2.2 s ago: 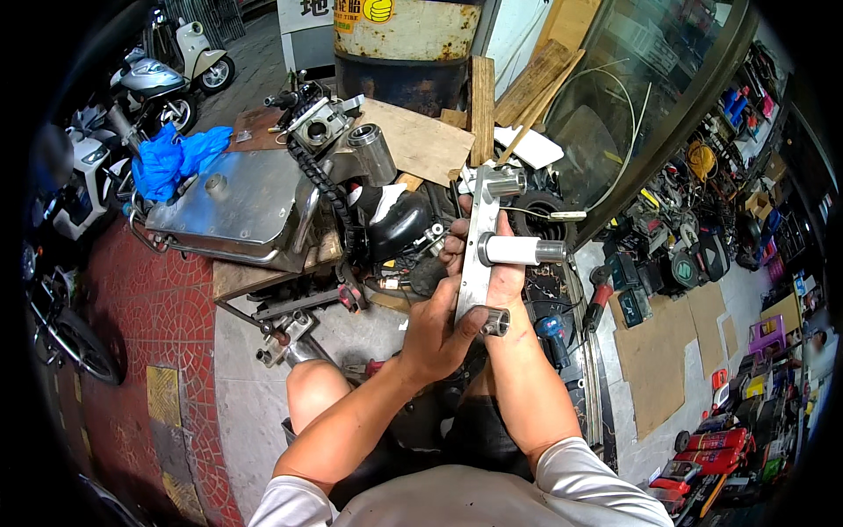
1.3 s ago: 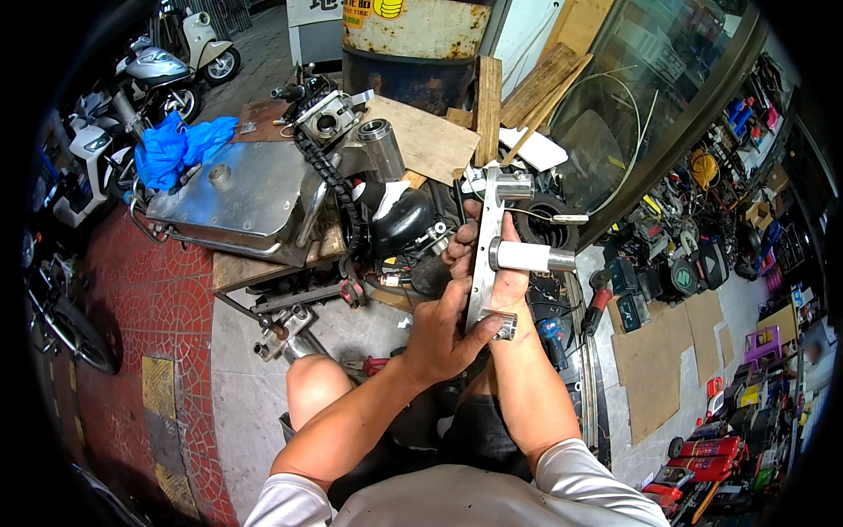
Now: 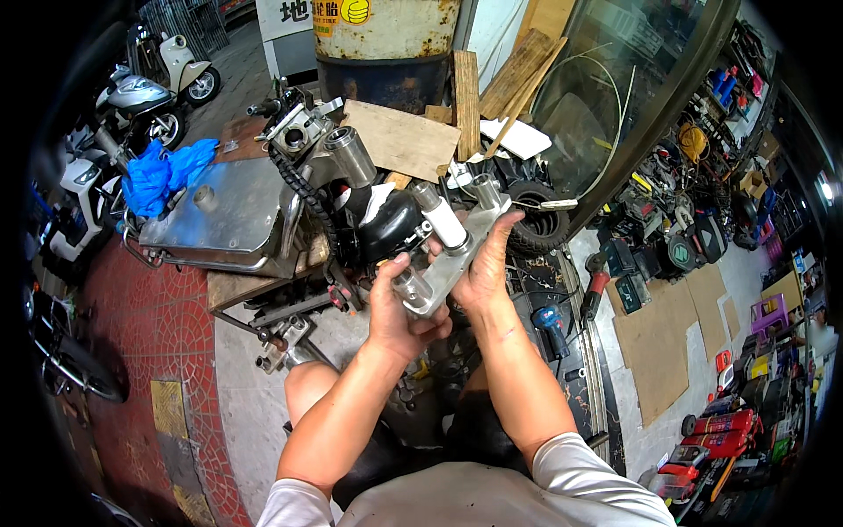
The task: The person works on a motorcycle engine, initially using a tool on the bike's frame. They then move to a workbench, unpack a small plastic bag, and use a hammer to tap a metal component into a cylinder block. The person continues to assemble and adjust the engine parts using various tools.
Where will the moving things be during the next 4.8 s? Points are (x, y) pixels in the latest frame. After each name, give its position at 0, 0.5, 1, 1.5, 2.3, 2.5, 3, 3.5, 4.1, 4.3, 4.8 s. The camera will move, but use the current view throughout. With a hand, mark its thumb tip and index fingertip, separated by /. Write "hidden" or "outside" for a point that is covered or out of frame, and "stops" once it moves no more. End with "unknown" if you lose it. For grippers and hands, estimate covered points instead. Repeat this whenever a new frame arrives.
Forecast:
silver triple clamp with white-wrapped stem: (453, 246) (452, 247) (458, 251) (454, 249) (481, 252) (486, 252) (499, 259) (491, 263) (478, 261) (466, 256) (460, 256)
left hand: (397, 252)/(437, 278) (397, 256)/(447, 276) (407, 261)/(445, 278) (400, 260)/(441, 277) (436, 271)/(481, 275) (442, 275)/(484, 279) (466, 295)/(486, 279) (479, 314)/(487, 290) (478, 315)/(480, 300) (453, 293)/(473, 294) (461, 311)/(460, 281)
right hand: (520, 214)/(455, 219) (511, 209)/(462, 223) (507, 200)/(458, 221) (489, 204)/(448, 217) (516, 202)/(458, 202) (523, 203)/(455, 199) (543, 212)/(459, 200) (546, 229)/(449, 215) (531, 214)/(432, 213) (518, 203)/(429, 209) (519, 204)/(414, 206)

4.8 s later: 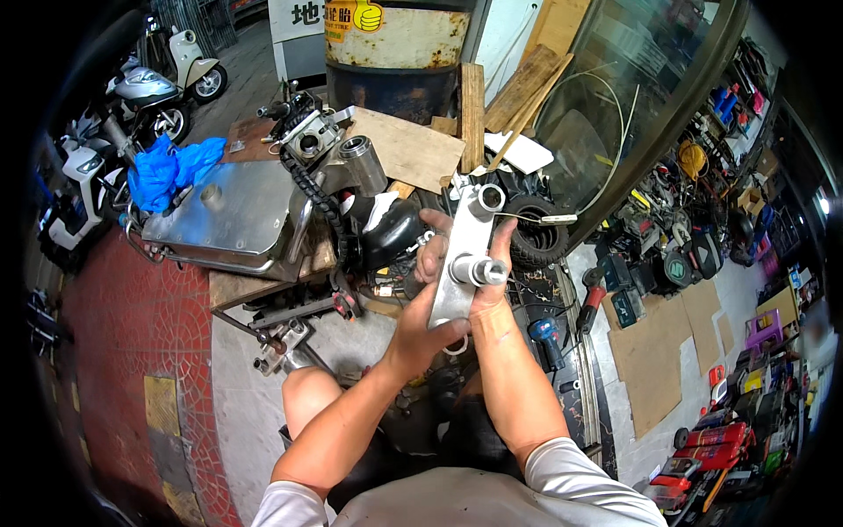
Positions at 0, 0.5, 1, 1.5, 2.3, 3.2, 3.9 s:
silver triple clamp with white-wrapped stem: (465, 267) (472, 268) (466, 266) (516, 261) (565, 272) (585, 275) (531, 265)
left hand: (465, 320)/(463, 292) (469, 328)/(469, 293) (479, 330)/(464, 284) (478, 360)/(470, 339) (369, 389)/(355, 385) (249, 357)/(267, 372) (254, 359)/(267, 367)
right hand: (523, 220)/(422, 217) (530, 223)/(431, 222) (516, 217)/(428, 226) (529, 228)/(478, 213) (593, 248)/(541, 224) (598, 249)/(559, 232) (566, 233)/(510, 231)

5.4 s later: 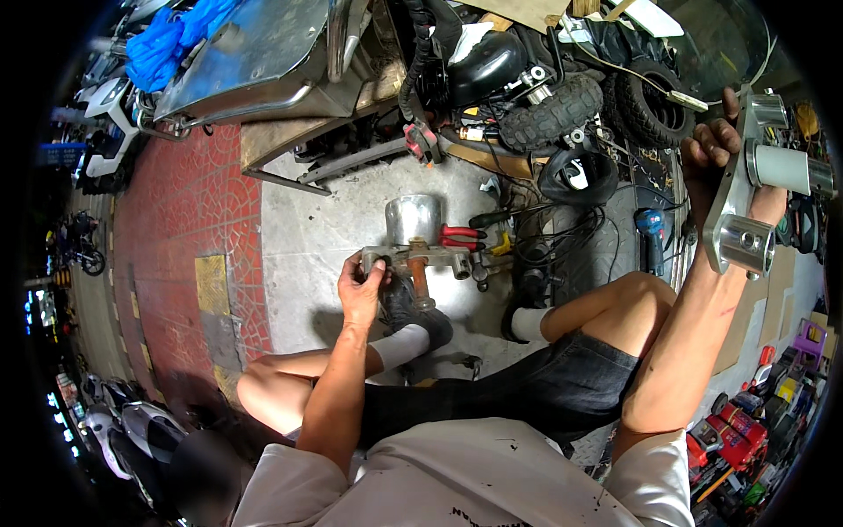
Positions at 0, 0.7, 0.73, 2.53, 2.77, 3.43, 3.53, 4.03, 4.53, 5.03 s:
silver triple clamp with white-wrapped stem: (747, 171) (745, 170) (745, 170) (664, 124) (656, 96) (635, 75) (626, 84) (576, 39) (495, 35) (488, 46)
old triple clamp with rusty stem and steel cylinder: (415, 246) (412, 245) (412, 246) (358, 230) stops
left hand: (379, 261)/(370, 252) (376, 261)/(366, 250) (376, 260)/(365, 250) (363, 190)/(369, 182) (588, 101)/(559, 65) outside outside/(587, 4) outside outside outside
right hand: (776, 140)/(717, 88) (778, 140)/(716, 88) (778, 140)/(716, 88) (706, 100)/(664, 71) (704, 101)/(655, 68) (715, 81)/(629, 59) (683, 67)/(611, 59) (601, 23)/(559, 12) (522, 18)/(498, 18) (513, 29)/(491, 30)

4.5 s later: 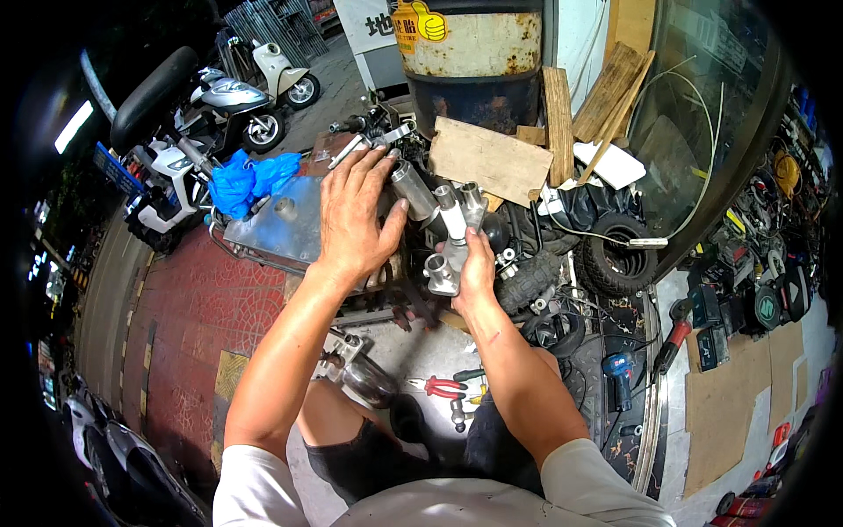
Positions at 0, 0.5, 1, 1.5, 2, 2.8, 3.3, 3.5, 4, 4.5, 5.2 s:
silver triple clamp with white-wrapped stem: (456, 241) (450, 251) (445, 249) (443, 241) (433, 230) (423, 222) (419, 219) stops
left hand: (400, 203)/(391, 156) (402, 209)/(397, 155) (402, 209)/(398, 155) (400, 210)/(398, 156) (396, 212)/(398, 157) (388, 205)/(392, 151) (403, 182)/(393, 145) (401, 176)/(389, 145) (404, 177)/(389, 139) (374, 218)/(347, 161) (417, 293)/(433, 307)
right hand: (472, 227)/(460, 224) (464, 237)/(455, 235) (458, 238)/(452, 237) (456, 229)/(449, 225) (452, 215)/(446, 208) (447, 205)/(429, 194) (445, 205)/(431, 189) (442, 204)/(421, 193) (444, 198)/(424, 192) (445, 196)/(425, 196) (451, 191)/(425, 201)

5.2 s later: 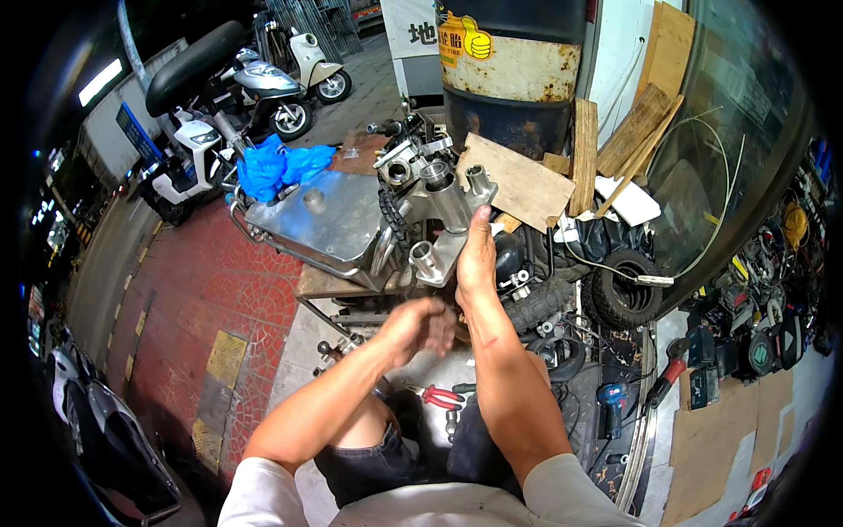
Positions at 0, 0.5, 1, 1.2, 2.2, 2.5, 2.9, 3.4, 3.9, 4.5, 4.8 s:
silver triple clamp with white-wrapped stem: (452, 227) (464, 231) (451, 231) (452, 231) (447, 221) (436, 213) (420, 203) (426, 239) (445, 243) (448, 236) (448, 233)
ball-peen hammer with wooden handle: (453, 423) (453, 423) (453, 423) (453, 423) (453, 423) (453, 423) (453, 423) (453, 423) (474, 402) (501, 373) (515, 357)
left hand: (438, 301)/(452, 316) (425, 254)/(466, 254) (378, 203)/(456, 229) (374, 206)/(450, 229) (378, 197)/(424, 207) (378, 195)/(422, 204) (377, 195)/(406, 199) (397, 196)/(445, 212) (392, 194)/(452, 201) (399, 204)/(463, 213) (400, 209)/(457, 217)
right hand: (486, 208)/(456, 213) (508, 207)/(460, 218) (477, 217)/(460, 224) (463, 224)/(462, 220) (576, 398)/(577, 401) (526, 482)/(531, 483) (590, 514)/(596, 517) (625, 505)/(636, 517) (491, 405)/(487, 396) (465, 428)/(466, 412) (503, 372)/(507, 357)

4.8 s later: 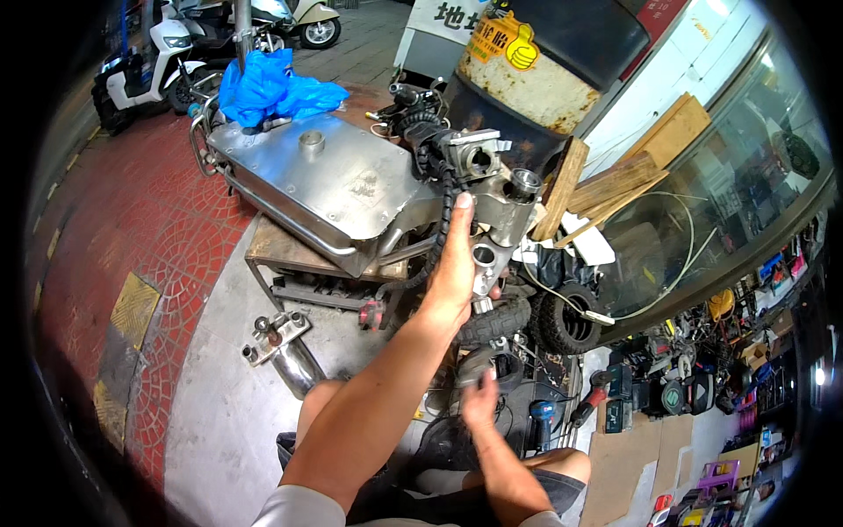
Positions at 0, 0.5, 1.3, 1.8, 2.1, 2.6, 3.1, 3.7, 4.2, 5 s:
ball-peen hammer with wooden handle: (476, 368) (632, 143) (551, 117) (535, 133) (543, 132) (552, 132) (576, 112) (562, 140) (558, 129) (501, 267)
left hand: (460, 199)/(504, 227) (462, 200)/(508, 230) (467, 206)/(508, 230) (467, 207)/(507, 230) (467, 208)/(507, 232) (467, 208)/(507, 230) (468, 208)/(507, 231) (468, 210)/(506, 233) (463, 207)/(506, 233) (435, 194)/(461, 215)
right hand: (464, 381)/(470, 367) (639, 175)/(647, 198) (559, 142)/(582, 149) (549, 148)/(570, 143) (549, 147)/(576, 149) (563, 143)/(585, 153) (578, 133)/(596, 150) (571, 156)/(591, 159) (567, 144)/(585, 152) (505, 273)/(484, 278)

